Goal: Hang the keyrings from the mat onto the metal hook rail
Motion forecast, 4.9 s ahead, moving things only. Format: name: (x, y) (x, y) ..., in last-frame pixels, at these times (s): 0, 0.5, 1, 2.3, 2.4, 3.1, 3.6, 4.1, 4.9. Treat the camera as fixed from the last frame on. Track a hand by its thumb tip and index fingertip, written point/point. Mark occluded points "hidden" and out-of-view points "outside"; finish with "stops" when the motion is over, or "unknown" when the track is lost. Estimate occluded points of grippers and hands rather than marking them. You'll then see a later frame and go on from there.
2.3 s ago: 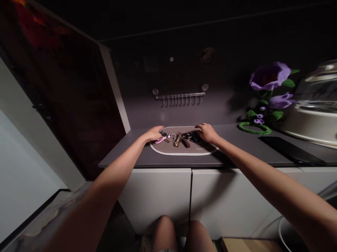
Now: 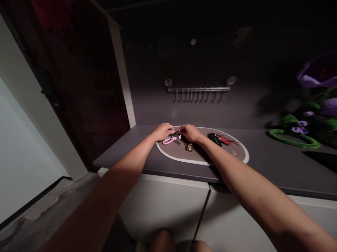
silver keys on a ring: (176, 133) (177, 133) (175, 129) (176, 105) stops
left hand: (173, 132)/(175, 133) (173, 129)/(174, 131) (174, 125)/(173, 126) (168, 120)/(170, 122) (168, 120)/(170, 123) (165, 120)/(168, 122) (166, 121)/(168, 124) (169, 128)/(171, 128) (168, 134)/(171, 132)
right hand: (181, 133)/(178, 134) (180, 132)/(178, 133) (178, 129)/(178, 129) (179, 97)/(179, 100) (179, 96)/(179, 99) (178, 100)/(178, 102) (177, 109)/(177, 108) (178, 131)/(176, 131) (178, 133)/(176, 134)

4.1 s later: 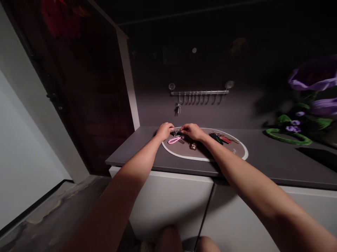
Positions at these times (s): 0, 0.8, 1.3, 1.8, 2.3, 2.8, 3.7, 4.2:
black-headed keys on a ring: hidden (173, 133) (173, 131) (175, 128) (176, 125) (177, 127) stops
left hand: (172, 129)/(175, 129) (172, 135)/(175, 133) (173, 126)/(175, 128) (174, 123)/(176, 126) (175, 122)/(176, 123) (176, 122)/(175, 124) (180, 124)/(179, 125) (180, 122)/(178, 124)
right hand: (182, 132)/(180, 132) (182, 134)/(179, 135) (181, 132)/(179, 132) (178, 129)/(176, 128) (178, 127)/(178, 127) (180, 127)/(178, 126) (181, 123)/(180, 125) (182, 123)/(182, 125)

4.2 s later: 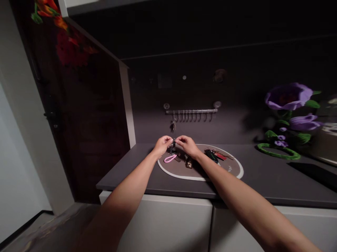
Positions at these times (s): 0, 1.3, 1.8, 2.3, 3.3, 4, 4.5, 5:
black-headed keys on a ring: (174, 144) (179, 124) stops
dark keys on a ring: hidden hidden hidden hidden (171, 150) (175, 145) (177, 143) (179, 138)
left hand: (175, 139)/(172, 141) (170, 143)/(172, 145) (167, 143)/(169, 145) (167, 146)/(170, 145) (170, 146)/(171, 147) (174, 140)/(174, 140) (177, 138)/(176, 139) (177, 137)/(177, 137)
right hand: (176, 141)/(176, 142) (179, 118)/(179, 121) (181, 124)/(180, 124) (180, 142)/(178, 143) (180, 151)/(178, 151) (178, 144)/(177, 145) (178, 140)/(179, 140) (180, 136)/(183, 138)

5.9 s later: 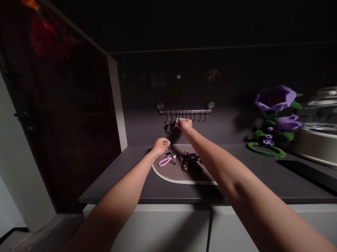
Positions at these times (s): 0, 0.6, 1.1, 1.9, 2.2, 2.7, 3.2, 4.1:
round black-headed key: hidden hidden hidden (171, 153) (170, 153) (169, 149) (173, 146) (175, 145)
left hand: (169, 144)/(170, 144) (168, 144)/(169, 144) (168, 144)/(169, 144) (170, 151)/(170, 153) (169, 150)/(169, 152) (169, 145)/(170, 147) (171, 142)/(172, 142) (175, 142)/(174, 141)
right hand: (180, 119)/(179, 120) (179, 123)/(180, 124) (177, 127)/(178, 127) (177, 154)/(175, 154) (177, 154)/(175, 154) (176, 153)/(174, 153) (175, 144)/(174, 146) (176, 142)/(177, 143)

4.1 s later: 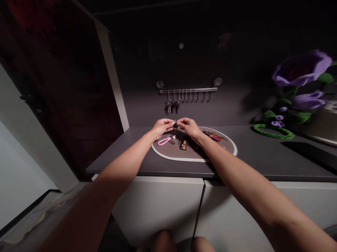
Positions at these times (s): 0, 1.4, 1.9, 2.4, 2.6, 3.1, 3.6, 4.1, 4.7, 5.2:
round black-headed key: (175, 126) (183, 106) stops
pink loop keyring: (165, 141) (165, 141) (165, 141) (165, 141) (165, 141) (165, 141) (166, 138) (167, 134) (170, 133) (176, 132)
left hand: (175, 123)/(175, 122) (173, 127)/(175, 128) (172, 127)/(173, 128) (173, 130)/(174, 130) (175, 132)/(176, 133) (175, 135)/(175, 137) (174, 129)/(174, 131) (172, 122)/(173, 122) (174, 120)/(174, 121) (179, 121)/(178, 121)
right hand: (176, 123)/(178, 124) (184, 100)/(184, 100) (184, 104)/(185, 103) (183, 111)/(182, 111) (180, 121)/(180, 121) (181, 134)/(180, 135) (181, 134)/(178, 135) (178, 127)/(177, 127) (178, 124)/(178, 125) (183, 120)/(183, 122)

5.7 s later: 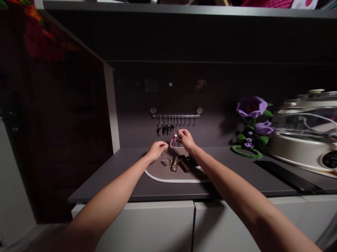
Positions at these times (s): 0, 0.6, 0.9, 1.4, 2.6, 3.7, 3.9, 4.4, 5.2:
pink loop keyring: (174, 141) (175, 131) (174, 131) (174, 133) stops
brass-colored keychain: (174, 165) (174, 165) (174, 165) (174, 165) (174, 165) (174, 165) (171, 162) (166, 156) (165, 151)
left hand: (169, 146)/(169, 147) (168, 148)/(169, 149) (167, 148)/(168, 150) (168, 148)/(168, 150) (172, 146)/(174, 146) (170, 154)/(172, 156) (168, 152)/(169, 154) (161, 147)/(162, 147) (165, 138)/(167, 138)
right hand: (178, 130)/(179, 132) (179, 120)/(177, 123) (177, 120)/(175, 123) (177, 124)/(175, 126) (178, 134)/(177, 134) (181, 150)/(179, 150) (181, 151)/(178, 150) (180, 150)/(177, 149) (177, 145)/(175, 144)

